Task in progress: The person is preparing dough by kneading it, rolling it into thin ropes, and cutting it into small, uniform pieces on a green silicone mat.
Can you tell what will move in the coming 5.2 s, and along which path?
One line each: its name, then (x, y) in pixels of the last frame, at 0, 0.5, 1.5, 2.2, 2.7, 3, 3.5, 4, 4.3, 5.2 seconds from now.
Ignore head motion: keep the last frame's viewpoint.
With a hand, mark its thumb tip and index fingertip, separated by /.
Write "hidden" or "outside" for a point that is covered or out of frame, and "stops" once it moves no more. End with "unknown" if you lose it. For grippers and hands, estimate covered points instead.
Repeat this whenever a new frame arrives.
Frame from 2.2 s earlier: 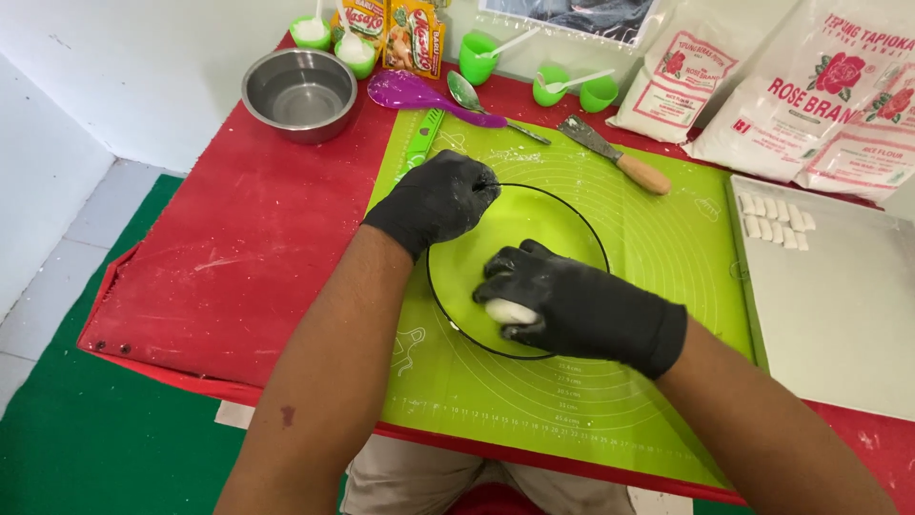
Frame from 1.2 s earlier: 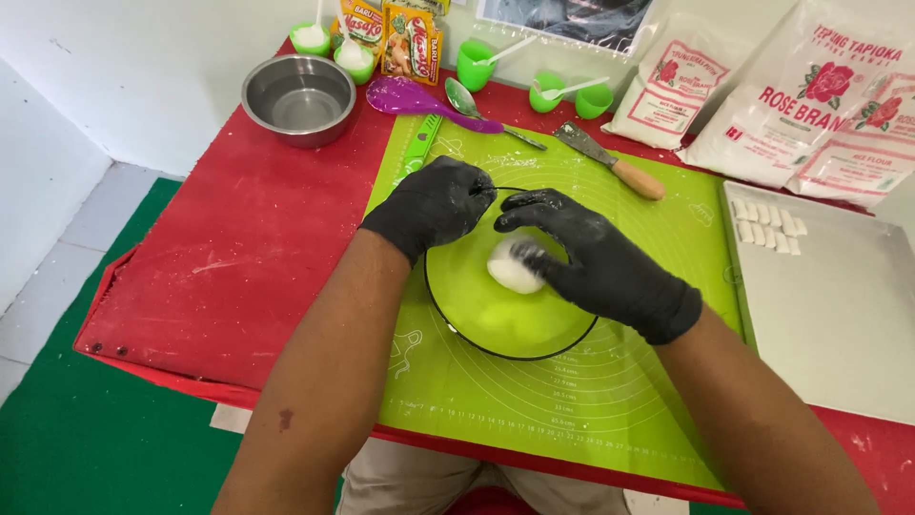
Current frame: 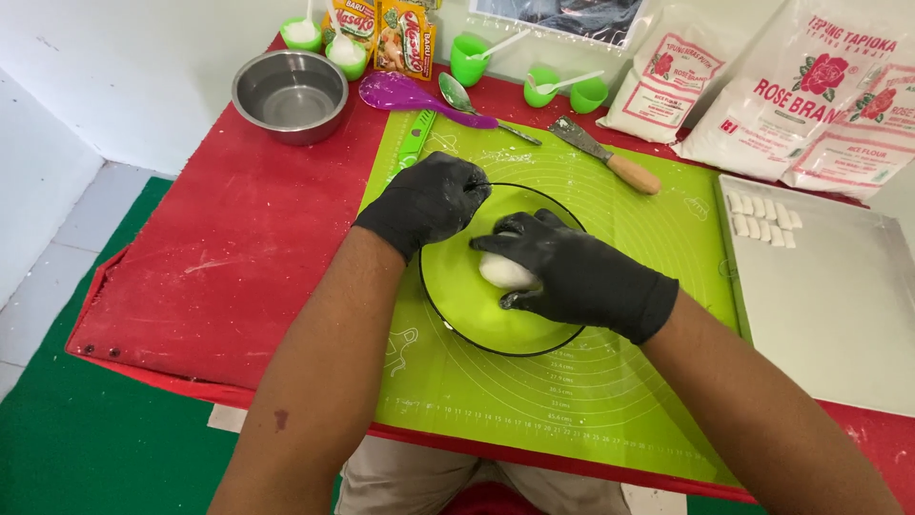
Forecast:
large white dough lump: (509, 266) (511, 263) (505, 259) (498, 243) (501, 256) (505, 259) (509, 257) (504, 261) (511, 286) (516, 238)
right hand: (498, 307)/(469, 244) (504, 293)/(491, 219) (497, 270)/(471, 220) (486, 247)/(481, 196) (491, 286)/(474, 233) (492, 290)/(473, 244) (494, 285)/(483, 216) (484, 279)/(463, 238) (497, 308)/(470, 283) (516, 268)/(506, 206)

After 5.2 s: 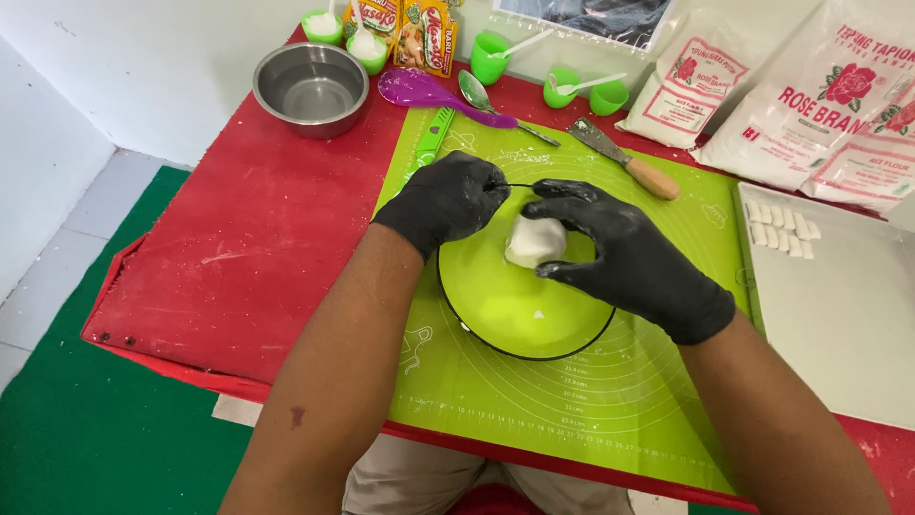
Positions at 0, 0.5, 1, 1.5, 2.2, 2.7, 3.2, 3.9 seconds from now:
large white dough lump: (536, 240) (527, 238) (519, 239) stops
right hand: (535, 270)/(527, 207) (537, 260)/(539, 227) (539, 256)/(532, 240) (553, 257)/(546, 233) (541, 268)/(533, 233) (546, 261)/(533, 248) (563, 257)/(538, 237) (559, 260)/(539, 241)

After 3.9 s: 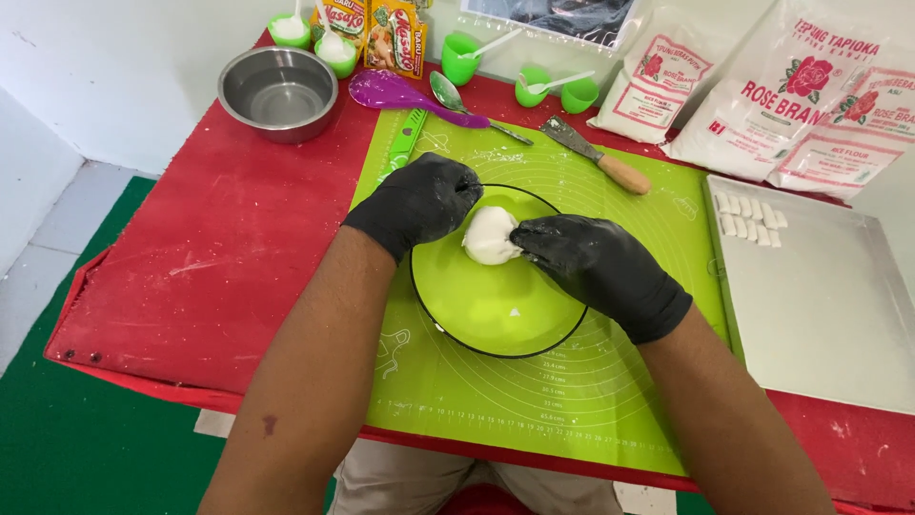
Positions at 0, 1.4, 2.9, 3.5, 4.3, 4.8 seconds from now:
green plate with black rim: (500, 270) (496, 269) (223, 240) (229, 247) stops
large white dough lump: (490, 236) (496, 235) (219, 213) (229, 217) stops
small white dough ball: hidden (555, 228) (566, 234) (590, 227) (512, 245) (551, 257)
left hand: (474, 191)/(475, 199) (472, 191)/(471, 200) (165, 177)/(169, 177) (547, 150)/(563, 135) (453, 144)/(484, 104) (569, 205)/(604, 180)
right hand: (533, 257)/(513, 239) (540, 238)/(528, 211) (566, 228)/(544, 204) (560, 232)/(575, 195) (506, 260)/(499, 214) (606, 223)/(637, 163)

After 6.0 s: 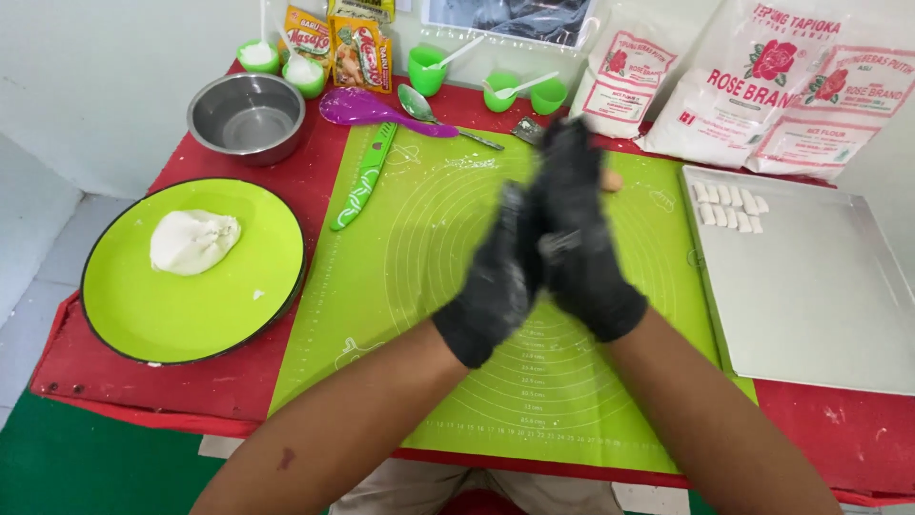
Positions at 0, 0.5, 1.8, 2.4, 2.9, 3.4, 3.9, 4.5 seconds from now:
small white dough ball: hidden hidden (545, 213) (574, 203) (575, 196) hidden hidden hidden
left hand: (512, 184)/(563, 167) (534, 188)/(582, 167) (489, 152)/(495, 117) (576, 189)/(576, 174) (577, 192)/(580, 176) (506, 154)/(548, 143) (486, 188)/(521, 162) (435, 144)/(472, 105)
right hand: (531, 239)/(541, 170) (525, 252)/(545, 134) (523, 227)/(538, 185) (555, 207)/(575, 173) (560, 204)/(577, 177) (556, 213)/(544, 172) (520, 199)/(531, 159) (495, 272)/(467, 239)

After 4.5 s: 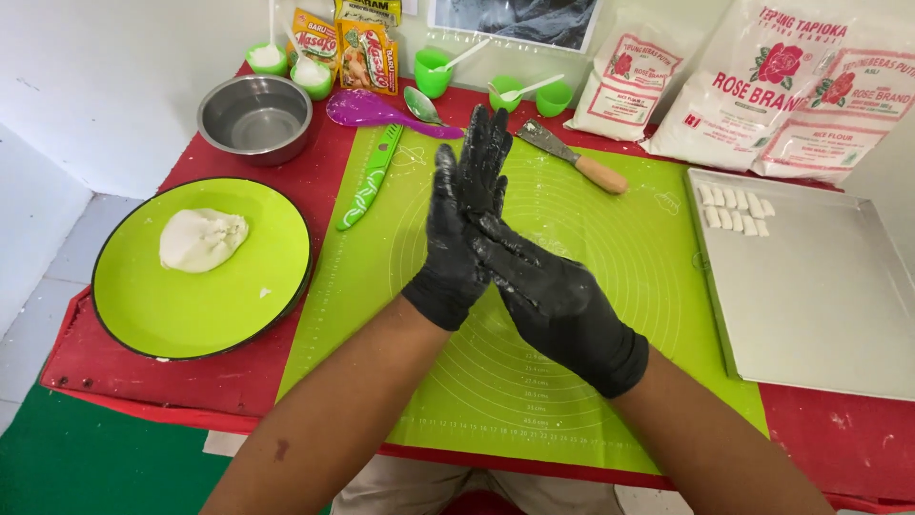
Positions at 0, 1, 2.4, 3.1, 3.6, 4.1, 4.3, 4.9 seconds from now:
small white dough ball: hidden (505, 254) (585, 170) (274, 102) (285, 115) (259, 67) (397, 87) (460, 156)
left hand: (441, 149)/(479, 111) (456, 150)/(490, 114) (522, 176)/(542, 169) (503, 191)/(516, 191) (462, 203)/(477, 200) (476, 173)/(491, 168) (455, 147)/(490, 145) (454, 156)/(494, 141)
right hand: (500, 276)/(473, 244) (504, 268)/(500, 240) (590, 166)/(573, 152) (282, 102)/(251, 91) (284, 114)/(263, 112) (257, 71)/(243, 52) (390, 76)/(386, 83) (491, 166)/(484, 121)

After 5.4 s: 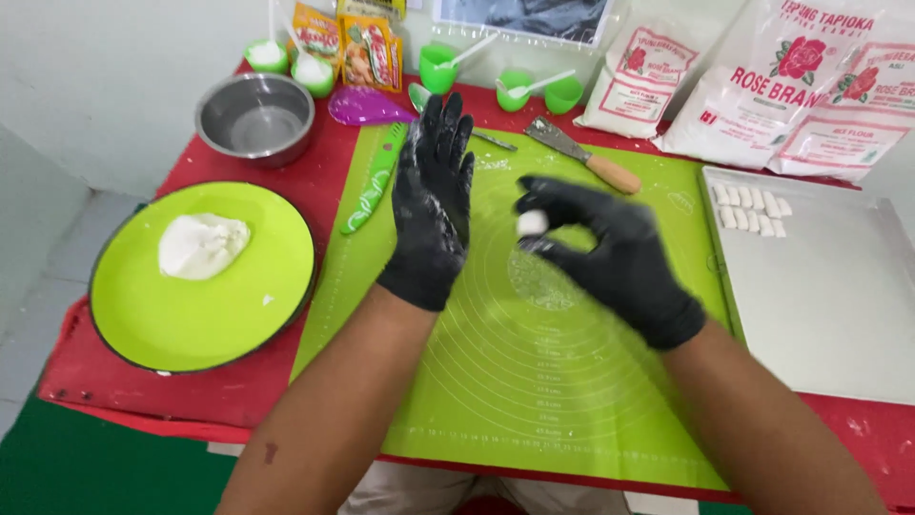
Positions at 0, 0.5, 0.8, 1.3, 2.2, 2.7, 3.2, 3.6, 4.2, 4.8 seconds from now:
small white dough ball: (532, 223) (554, 258) (548, 257) (552, 257) (545, 257) stops
left hand: (410, 136)/(435, 97) (454, 133)/(475, 109) (482, 142)/(497, 116) (493, 145)/(503, 127) (515, 193)/(502, 176) (517, 195)/(503, 177) stops
right hand: (516, 247)/(520, 204) (562, 264)/(549, 234) (551, 271)/(531, 255) (547, 270)/(533, 246) (539, 273)/(528, 249) (540, 275)/(528, 238) (535, 271)/(531, 231) (533, 271)/(529, 231) (534, 276)/(520, 252) (539, 272)/(524, 249)

